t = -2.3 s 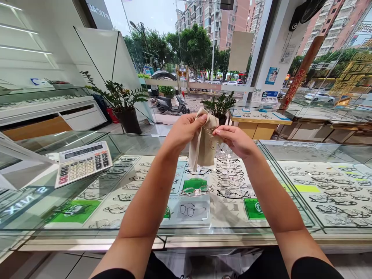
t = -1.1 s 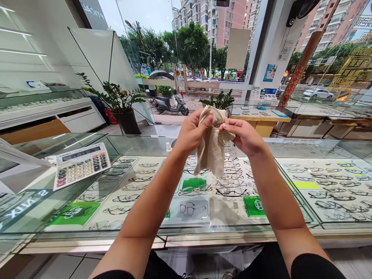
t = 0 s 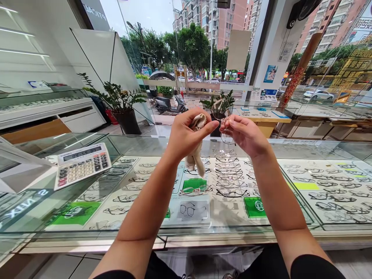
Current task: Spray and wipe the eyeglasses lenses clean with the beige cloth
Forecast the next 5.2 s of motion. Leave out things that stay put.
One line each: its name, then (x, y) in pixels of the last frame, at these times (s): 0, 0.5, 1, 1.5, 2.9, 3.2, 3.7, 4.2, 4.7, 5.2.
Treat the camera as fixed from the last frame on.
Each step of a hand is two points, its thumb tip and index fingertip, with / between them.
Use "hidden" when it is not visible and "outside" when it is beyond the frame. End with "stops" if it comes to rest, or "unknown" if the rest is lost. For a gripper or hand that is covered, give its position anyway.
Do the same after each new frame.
beige cleaning cloth: (196, 143) (201, 144) (202, 151) (198, 146) (177, 122) (176, 123) (180, 123) stops
thin rose-gold eyeglasses: (223, 126) (224, 127) (222, 126) (223, 127) (214, 111) (213, 111) (215, 109) (218, 107) stops
left hand: (224, 125)/(210, 127) (225, 128)/(224, 125) (220, 128)/(219, 126) (220, 126)/(212, 123) (207, 118)/(188, 94) (205, 117)/(185, 96) (212, 117)/(190, 100) (213, 118)/(191, 100) (212, 120)/(191, 102) (211, 117)/(192, 97)
right hand: (228, 121)/(228, 127) (225, 121)/(223, 126) (220, 121)/(219, 125) (225, 120)/(225, 126) (245, 114)/(247, 116) (244, 118)/(248, 118) (247, 118)/(251, 119) (247, 117)/(250, 119) (249, 116)/(252, 118) (249, 113)/(253, 119)

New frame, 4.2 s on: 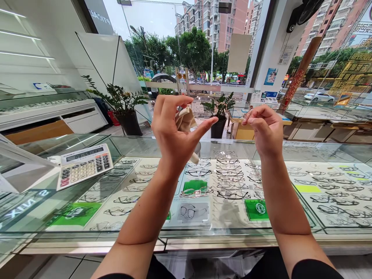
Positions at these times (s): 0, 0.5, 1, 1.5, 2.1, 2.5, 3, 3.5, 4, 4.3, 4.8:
beige cleaning cloth: (187, 126) (186, 127) (184, 127) (183, 133) (190, 123) (188, 122) (189, 130) (187, 130) (190, 125) (195, 132) (200, 137)
thin rose-gold eyeglasses: (220, 109) (220, 109) (220, 110) (219, 108) (221, 110) (219, 107) (220, 109) (219, 108) (221, 109) (225, 107) (229, 109)
left hand: (215, 120)/(194, 103) (214, 122)/(194, 105) (213, 119)/(194, 100) (207, 116)/(191, 97) (216, 123)/(195, 101) (213, 119)/(195, 97) (216, 120)/(198, 101) (214, 120)/(197, 101) (219, 124)/(199, 102) (219, 121)/(200, 100) (219, 122)/(204, 103)
right hand: (248, 120)/(252, 121) (250, 119)/(253, 121) (250, 116)/(254, 122) (256, 111)/(257, 123) (249, 110)/(247, 106) (247, 112)/(246, 106) (253, 110)/(248, 109) (249, 110)/(246, 113) (248, 111)/(244, 110) (256, 109)/(253, 107) (260, 107)/(255, 108)

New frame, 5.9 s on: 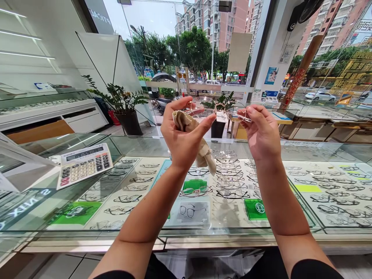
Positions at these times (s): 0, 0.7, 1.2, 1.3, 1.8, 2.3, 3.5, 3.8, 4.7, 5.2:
beige cleaning cloth: (196, 139) (199, 167) (189, 193) (175, 199) (146, 182) (138, 184) stops
thin rose-gold eyeglasses: (220, 112) (224, 113) (215, 127) (211, 123) (200, 169) (197, 166) hidden hidden hidden hidden
black-framed eyeglasses with tag: (198, 172) (198, 172) (198, 172) (198, 172) (198, 172) hidden (197, 155) (201, 156) stops
left hand: (215, 120)/(192, 98) (211, 108)/(215, 115) (211, 127)/(214, 136) (201, 135)/(200, 141) (165, 165)/(161, 161) (195, 163)/(194, 165) (198, 154)/(195, 156) (202, 156)/(199, 158) (203, 157)/(201, 159) (203, 156)/(202, 159)
right hand: (247, 109)/(245, 110) (235, 119)/(237, 120) (220, 133)/(217, 134) (216, 137)/(213, 137) (197, 176)/(199, 178) (197, 180)/(200, 184) (213, 164)/(215, 163) (204, 160)/(208, 160) (204, 159)/(204, 158) (201, 162)/(199, 158)

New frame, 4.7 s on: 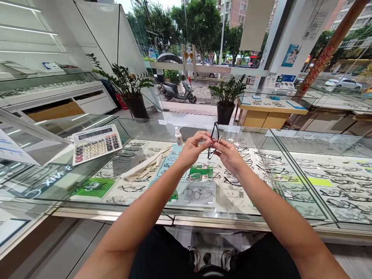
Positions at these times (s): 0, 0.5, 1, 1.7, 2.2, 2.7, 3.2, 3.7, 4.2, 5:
black-framed eyeglasses with tag: (213, 140) (214, 139) (209, 136) (214, 138) (206, 135) (214, 138) (213, 140) (210, 142) stops
left hand: (213, 142)/(210, 145) (213, 141)/(211, 144) (209, 136)/(207, 140) (213, 140)/(210, 143) (207, 136)/(205, 139) (214, 141)/(213, 144) (212, 142)/(208, 141) (208, 147)/(207, 146) (207, 149)/(207, 148) (208, 149)/(206, 150)
right hand: (215, 144)/(214, 144) (211, 147)/(208, 143) (213, 143)/(214, 145) (219, 143)/(229, 131) (222, 150)/(221, 140) (206, 151)/(206, 146) (206, 152)/(206, 144) (206, 156)/(207, 149) (206, 158)/(207, 153) (206, 158)/(207, 153)

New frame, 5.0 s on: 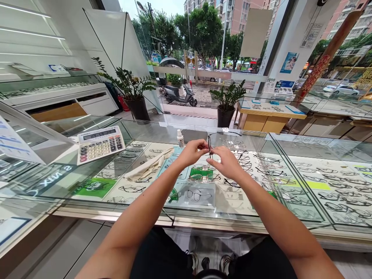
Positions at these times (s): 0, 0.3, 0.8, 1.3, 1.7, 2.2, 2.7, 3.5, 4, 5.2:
black-framed eyeglasses with tag: (210, 146) (211, 145) (212, 145) (210, 147) (208, 147) (217, 143) (219, 145) (217, 147) (213, 151) (223, 139)
small white spray bottle: (180, 138) (180, 138) (180, 138) (180, 138) (180, 138) (180, 138) (180, 138) (197, 144) (203, 146) (178, 136)
left hand: (209, 150)/(207, 151) (209, 149)/(208, 150) (207, 148)/(208, 149) (205, 153)/(205, 152) (205, 154)/(205, 153) (199, 142)/(197, 145) (187, 138)/(177, 131) (194, 129)/(199, 147) (205, 138)/(203, 153) (183, 135)/(181, 137)
right hand: (207, 160)/(208, 155) (207, 158)/(208, 154) (208, 157)/(208, 151) (207, 160)/(207, 154) (209, 161)/(209, 154) (215, 154)/(215, 148) (215, 149)/(213, 149) (215, 146)/(210, 151) (213, 150)/(206, 156) (222, 141)/(214, 144)

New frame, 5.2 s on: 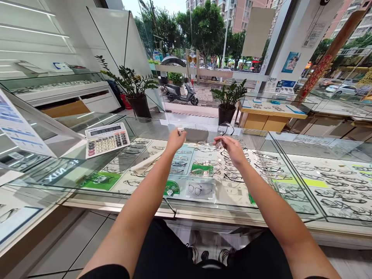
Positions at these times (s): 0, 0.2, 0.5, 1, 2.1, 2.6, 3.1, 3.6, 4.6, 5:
beige cleaning cloth: (148, 161) (148, 161) (148, 161) (158, 155) (201, 153) (257, 144) (250, 107) (238, 103) (260, 109) (251, 118)
black-framed eyeglasses with tag: (223, 136) (223, 135) (224, 136) (225, 135) (229, 133) (244, 123) (252, 86) (242, 96) (240, 103) (239, 106)
left hand: (185, 132)/(183, 134) (184, 137)/(180, 138) (186, 138)/(180, 137) (167, 131)/(166, 136) (194, 123)/(189, 133) (234, 111)/(228, 120) (245, 100)/(235, 101) (245, 98)/(242, 100) (233, 105)/(229, 108) (231, 114)/(230, 118)
right hand: (222, 137)/(214, 140) (222, 137)/(215, 141) (222, 137)/(214, 141) (224, 136)/(217, 139) (230, 133)/(220, 135) (245, 119)/(235, 119) (245, 93)/(233, 101) (249, 91)/(236, 95) (241, 99)/(233, 110) (233, 107)/(239, 121)

